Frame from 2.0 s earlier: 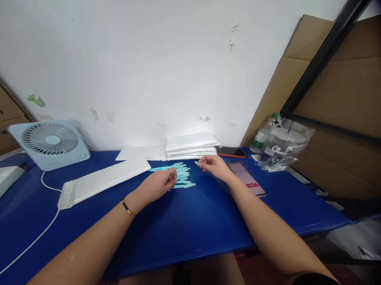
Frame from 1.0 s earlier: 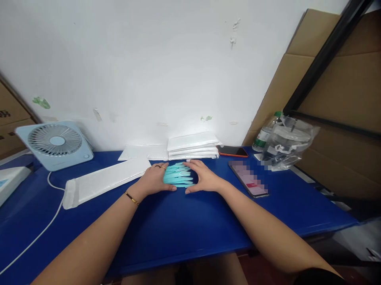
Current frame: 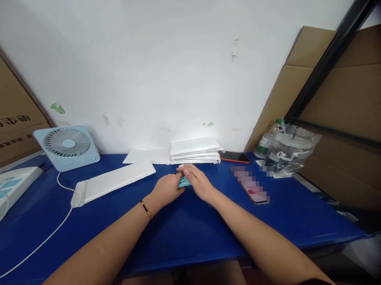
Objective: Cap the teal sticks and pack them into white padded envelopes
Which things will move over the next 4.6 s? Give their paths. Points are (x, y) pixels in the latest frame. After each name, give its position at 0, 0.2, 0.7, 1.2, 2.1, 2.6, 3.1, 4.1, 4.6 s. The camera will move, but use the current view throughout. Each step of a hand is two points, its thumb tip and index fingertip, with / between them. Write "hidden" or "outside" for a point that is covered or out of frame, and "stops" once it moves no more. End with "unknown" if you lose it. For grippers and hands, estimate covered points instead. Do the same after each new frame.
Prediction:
white padded envelope: (115, 180) (115, 180) (115, 180) (115, 180) (163, 200) (167, 203) (174, 184) (152, 189) (150, 190)
bunch of teal sticks: (184, 181) (185, 176) (192, 175) (200, 171) (214, 165) (215, 166) (214, 165) (200, 169) (196, 170)
left hand: (182, 185)/(181, 181) (190, 183)/(186, 183) (194, 194)/(192, 192) (200, 198)/(198, 191) (148, 213)/(160, 222) (177, 204)/(164, 177) (171, 193)/(182, 173) (180, 179)/(180, 176) (178, 180)/(178, 177)
right hand: (189, 170)/(180, 167) (186, 177)/(193, 151) (185, 170)/(188, 170) (190, 171)/(192, 178) (207, 158)/(211, 168) (211, 156)/(213, 163) (211, 155)/(210, 163) (215, 157)/(211, 152) (235, 152)/(220, 152)

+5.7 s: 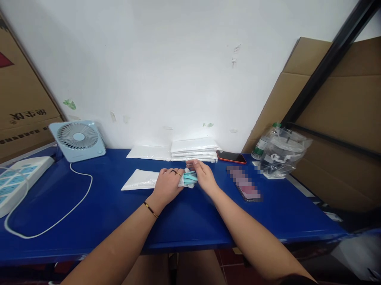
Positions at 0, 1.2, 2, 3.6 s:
white padded envelope: (154, 180) (156, 184) (157, 182) (172, 190)
bunch of teal sticks: (189, 179) (186, 188) hidden hidden
left hand: (184, 183)/(184, 175) (167, 199)/(173, 173) (141, 169)/(134, 170) (180, 228)/(184, 225)
right hand: (193, 162)/(186, 163) (187, 187)/(185, 187) (188, 191)/(186, 186) (200, 211)/(198, 215)

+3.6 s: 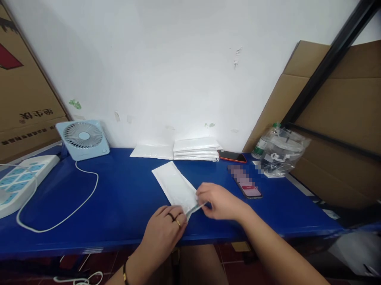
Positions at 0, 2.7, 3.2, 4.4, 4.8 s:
white padded envelope: (177, 187) (195, 140) stops
white padded envelope: (152, 151) (159, 180) (181, 170) (157, 161) (156, 157)
left hand: (185, 223)/(189, 220) (131, 183)/(125, 166) (162, 164)/(162, 163) (150, 147)/(147, 141) (153, 145)/(149, 134)
right hand: (205, 207)/(202, 211) (182, 177)/(175, 176) (197, 159)/(191, 164) (196, 199)/(188, 163) (183, 193)/(179, 170)

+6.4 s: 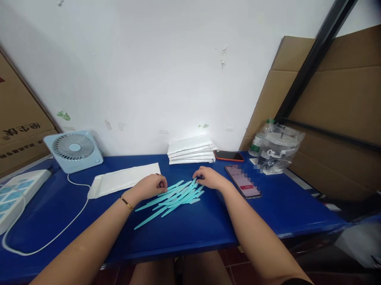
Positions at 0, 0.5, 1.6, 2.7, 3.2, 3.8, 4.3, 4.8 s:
left hand: (167, 190)/(166, 190) (174, 178)/(173, 181) (168, 198)/(164, 198) (176, 186)/(174, 188) (176, 197)/(173, 197) (172, 182)/(170, 183) (171, 181)/(170, 183) (173, 193)/(171, 195)
right hand: (199, 181)/(194, 179) (191, 179)/(191, 179) (179, 189)/(181, 188) (185, 185)/(186, 185) (189, 182)/(190, 181) (196, 183)/(196, 180) (194, 179)/(196, 178) (185, 188)/(184, 184)

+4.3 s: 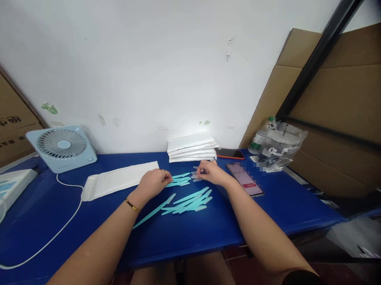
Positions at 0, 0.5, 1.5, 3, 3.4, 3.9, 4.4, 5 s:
left hand: (172, 180)/(171, 183) (174, 193)/(172, 195) (168, 185)/(165, 186) (174, 189)/(171, 192) (185, 210)/(181, 206) (170, 189)/(165, 187) (175, 192)/(173, 195) (169, 168)/(171, 177)
right hand: (195, 178)/(198, 177) (187, 187)/(186, 184) (202, 178)/(203, 178) (198, 185)/(200, 183) (207, 197)/(205, 193) (202, 180)/(201, 176) (195, 187)/(193, 184) (200, 162)/(199, 163)

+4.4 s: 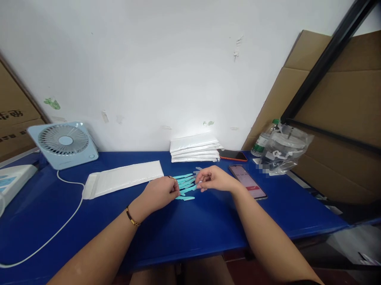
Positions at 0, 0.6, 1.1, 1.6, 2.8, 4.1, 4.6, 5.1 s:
bunch of teal sticks: (184, 185) (184, 185) (184, 185) (183, 185) (181, 198) stops
left hand: (178, 192)/(176, 196) (172, 168)/(174, 177) (175, 170)/(174, 177) (183, 194)/(183, 176) (180, 189)/(180, 188) (180, 176)/(182, 178) (180, 185)/(179, 188) (174, 179)/(175, 181)
right hand: (199, 189)/(196, 185) (204, 163)/(203, 164) (196, 167)/(195, 169) (214, 156)/(213, 155) (206, 167)/(206, 167) (190, 178)/(188, 178) (197, 173)/(197, 173) (201, 172)/(203, 170)

